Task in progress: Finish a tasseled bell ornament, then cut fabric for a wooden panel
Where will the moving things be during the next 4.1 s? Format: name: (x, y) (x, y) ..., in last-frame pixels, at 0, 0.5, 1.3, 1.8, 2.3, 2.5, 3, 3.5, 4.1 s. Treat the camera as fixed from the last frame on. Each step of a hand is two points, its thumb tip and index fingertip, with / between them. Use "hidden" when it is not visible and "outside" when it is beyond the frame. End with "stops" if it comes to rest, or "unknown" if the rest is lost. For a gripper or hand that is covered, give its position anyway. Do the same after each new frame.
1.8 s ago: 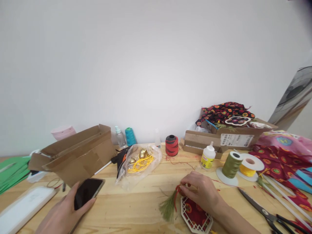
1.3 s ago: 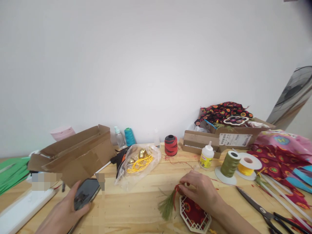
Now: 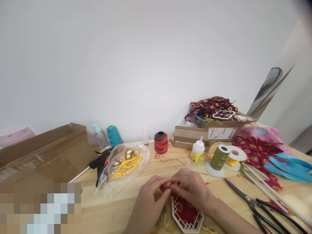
left hand: (169, 189)/(174, 183) (166, 187)/(171, 190) (168, 184)/(170, 188) (168, 184)/(171, 189) (167, 187)/(170, 192) (167, 187)/(171, 192) (166, 186)/(168, 193) (164, 184)/(167, 188) (157, 175)/(158, 177)
right hand: (172, 185)/(167, 184) (172, 186)/(170, 188) (172, 186)/(168, 187) (172, 185)/(168, 187) (172, 184)/(169, 187) (173, 185)/(168, 186) (172, 182)/(169, 186) (169, 191)/(166, 185) (174, 189)/(168, 189)

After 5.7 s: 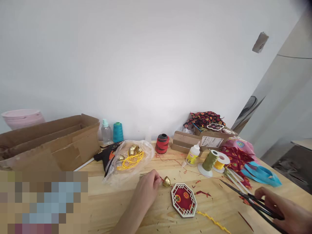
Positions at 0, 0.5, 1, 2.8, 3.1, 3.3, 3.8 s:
octagonal ornament with bell and tassel: (183, 199) (183, 194) (186, 194) (191, 198) stops
large black scissors: hidden hidden (201, 199) hidden hidden (200, 209) (199, 210)
left hand: (159, 178)/(161, 183) (166, 177)/(166, 182) (174, 187)/(177, 192) (177, 192)/(179, 201) (179, 192)/(181, 201) (178, 194)/(181, 203) (174, 202)/(178, 205)

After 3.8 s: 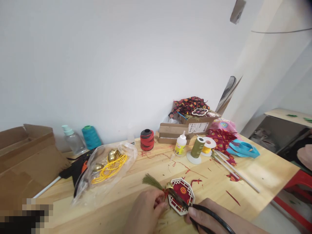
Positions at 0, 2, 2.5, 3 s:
left hand: (164, 203)/(168, 204) (164, 193)/(166, 196) (166, 189)/(164, 197) (168, 194)/(165, 202)

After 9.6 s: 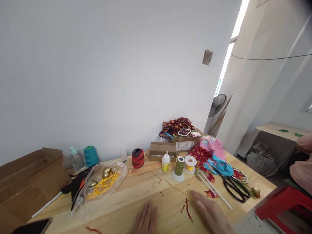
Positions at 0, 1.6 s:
left hand: (155, 225)/(156, 208) outside/(183, 204)
right hand: (196, 199)/(190, 191) (213, 200)/(207, 191)

